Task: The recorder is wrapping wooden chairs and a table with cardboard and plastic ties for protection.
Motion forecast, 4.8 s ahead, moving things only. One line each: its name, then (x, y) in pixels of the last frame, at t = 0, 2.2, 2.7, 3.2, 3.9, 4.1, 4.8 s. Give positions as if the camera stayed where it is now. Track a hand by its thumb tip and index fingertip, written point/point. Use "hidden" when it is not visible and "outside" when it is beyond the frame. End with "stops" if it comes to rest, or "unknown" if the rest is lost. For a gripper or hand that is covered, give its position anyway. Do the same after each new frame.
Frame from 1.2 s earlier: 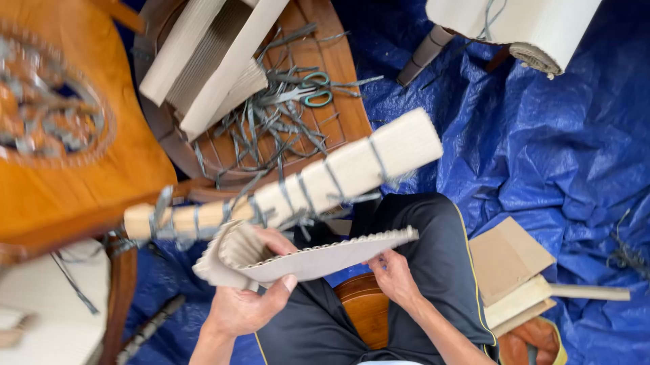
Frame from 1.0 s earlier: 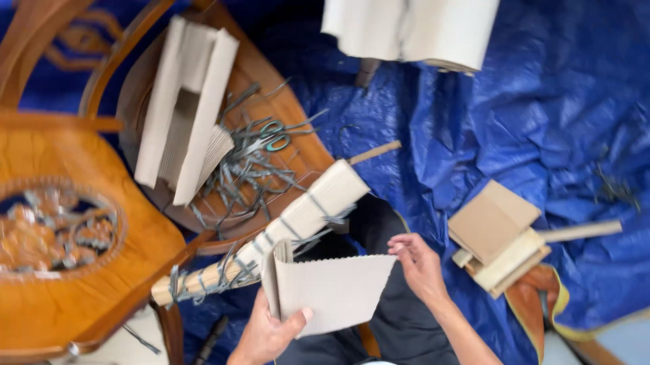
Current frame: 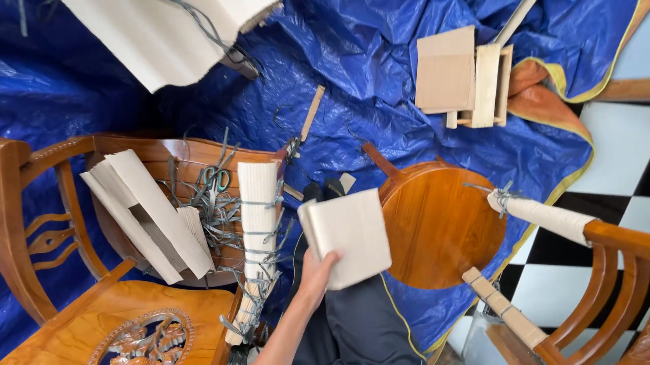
square folded cardboard piece: (347, 238) (262, 134) (255, 147) outside (286, 318) (286, 316) (306, 303)
round wooden stool: (443, 227) (329, 126) (320, 125) (289, 174) stops
left hand: (337, 252)/(334, 241) (256, 136)/(239, 136) (260, 163)/(245, 160) (304, 357)/(296, 358) (293, 315)/(283, 310) (289, 308)/(272, 306) (160, 327)/(148, 319)

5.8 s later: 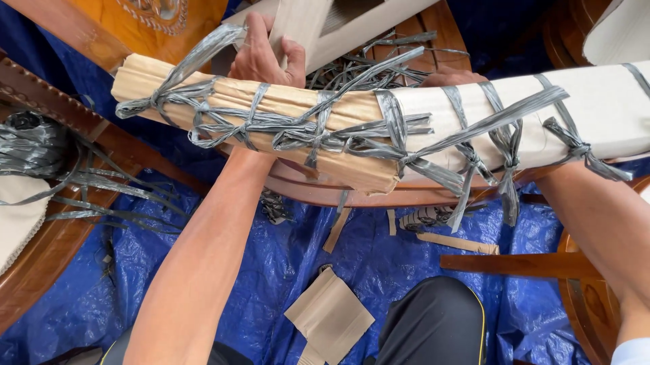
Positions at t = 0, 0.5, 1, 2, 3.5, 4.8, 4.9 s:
long folded cardboard strip: (299, 28) hidden hidden (251, 153) (358, 266) (367, 280) (367, 282)
green-handled scissors: hidden hidden hidden (415, 303) (394, 289) stops
left hand: (287, 37)/(276, 31) (275, 79)/(275, 64) (297, 111)/(300, 103) (243, 147)/(259, 154) (320, 281)/(336, 260) (412, 169)/(426, 142) (409, 150)/(427, 137)
right hand: (439, 128)/(436, 86) (597, 129)/(601, 96) unknown

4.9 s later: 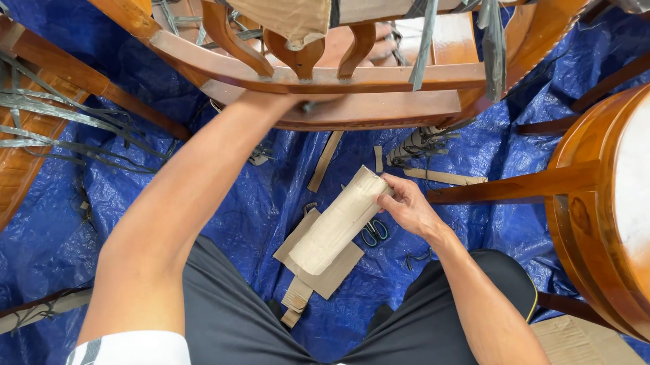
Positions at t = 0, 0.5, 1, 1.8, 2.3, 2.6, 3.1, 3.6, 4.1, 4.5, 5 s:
long folded cardboard strip: (339, 221) (334, 218) (346, 188) (368, 146) (359, 155) (339, 154) (345, 166) (351, 173) (388, 153) (391, 130) (412, 123)
green-handled scissors: (373, 229) (373, 229) (373, 229) (373, 229) (373, 229) (373, 229) (363, 224) (348, 229) (319, 231) (319, 246) (353, 252)
left hand: (374, 62)/(394, 44) (355, 61)/(355, 38) (344, 207)/(336, 158) (316, 167)/(286, 132) (293, 169)/(293, 166) (273, 168)/(275, 163) (267, 175)/(270, 169) (278, 174)/(282, 168) (316, 148)/(319, 134) (334, 125)/(329, 122) (338, 135)/(338, 128)
right hand: (375, 196)/(374, 198) (372, 194)/(369, 194) (378, 183)/(373, 181) (429, 155)/(428, 145) (421, 156)/(421, 142) (403, 167)/(389, 167) (366, 239)/(375, 227) (344, 236)/(357, 236) (316, 239)/(312, 246) (312, 255)/(316, 265) (325, 271)/(334, 266)

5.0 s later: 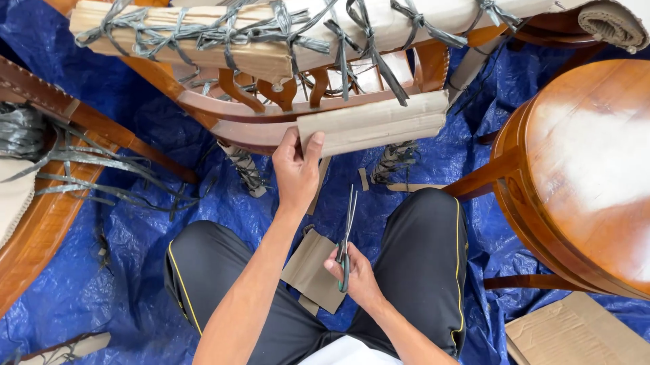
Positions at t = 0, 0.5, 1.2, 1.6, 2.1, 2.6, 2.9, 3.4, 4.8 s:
long folded cardboard strip: (372, 124) (367, 124) (370, 123) (369, 123) (366, 123) (365, 120) (353, 118) (343, 114) (337, 105)
green-handled scissors: (346, 245) (352, 246) (350, 246) (345, 245) (343, 243) (343, 242) (373, 220) (410, 127) (417, 116)
left hand: (318, 138)/(319, 135) (312, 127)/(310, 129) (315, 126)/(312, 132) (314, 125)/(310, 133) (312, 125)/(309, 134) (311, 126)/(307, 133) (301, 125)/(292, 129) (290, 133)/(278, 128) (290, 104)/(291, 94)
right hand: (323, 263)/(332, 261) (329, 261)/(336, 260) (327, 261)/(333, 260) (323, 261)/(330, 260) (322, 260)/(329, 260) (322, 260)/(329, 260) (342, 231)/(346, 224) (377, 117)/(377, 117) (391, 97)/(388, 101)

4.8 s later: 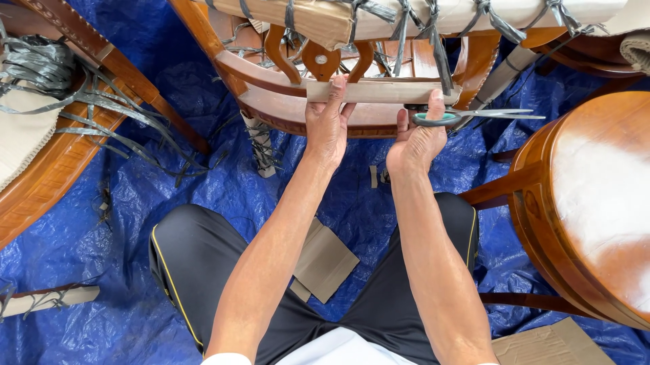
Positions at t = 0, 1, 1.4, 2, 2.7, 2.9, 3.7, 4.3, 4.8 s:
green-handled scissors: (467, 115) (474, 111) (470, 110) (474, 108) (472, 111) (470, 112) (463, 110) (412, 171) (362, 219)
left hand: (339, 83)/(338, 74) (377, 87)/(374, 77) (377, 83)/(369, 75) (381, 121)/(374, 119) (421, 91)/(411, 84) (420, 91)/(412, 87) (416, 89)/(410, 84) (416, 90)/(407, 86) (407, 87)/(401, 80)
right hand: (439, 93)/(431, 98) (441, 87)/(436, 91) (437, 90)/(433, 90) (437, 90)/(432, 90) (438, 93)/(431, 88) (437, 93)/(429, 88) (434, 93)/(427, 87) (385, 159)/(385, 163) (349, 226)/(356, 237)

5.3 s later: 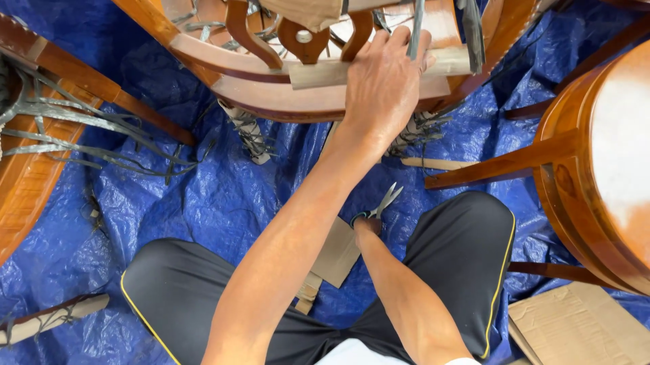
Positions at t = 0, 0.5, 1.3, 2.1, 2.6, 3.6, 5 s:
square folded cardboard piece: (336, 251) (336, 251) (333, 249) (357, 177) (351, 200) (348, 211) (348, 211)
left hand: (430, 53)/(422, 45) (430, 54)/(423, 53) (411, 56)/(411, 64) (425, 57)/(419, 40) (429, 57)/(419, 53) (430, 54)/(417, 57) (406, 62)/(413, 44)
right hand: (366, 220)/(376, 224) (364, 213)/(373, 219) (350, 208)/(356, 204) (383, 173)/(379, 178) (377, 185)/(374, 188) (432, 69)/(438, 42) (435, 67)/(429, 54)

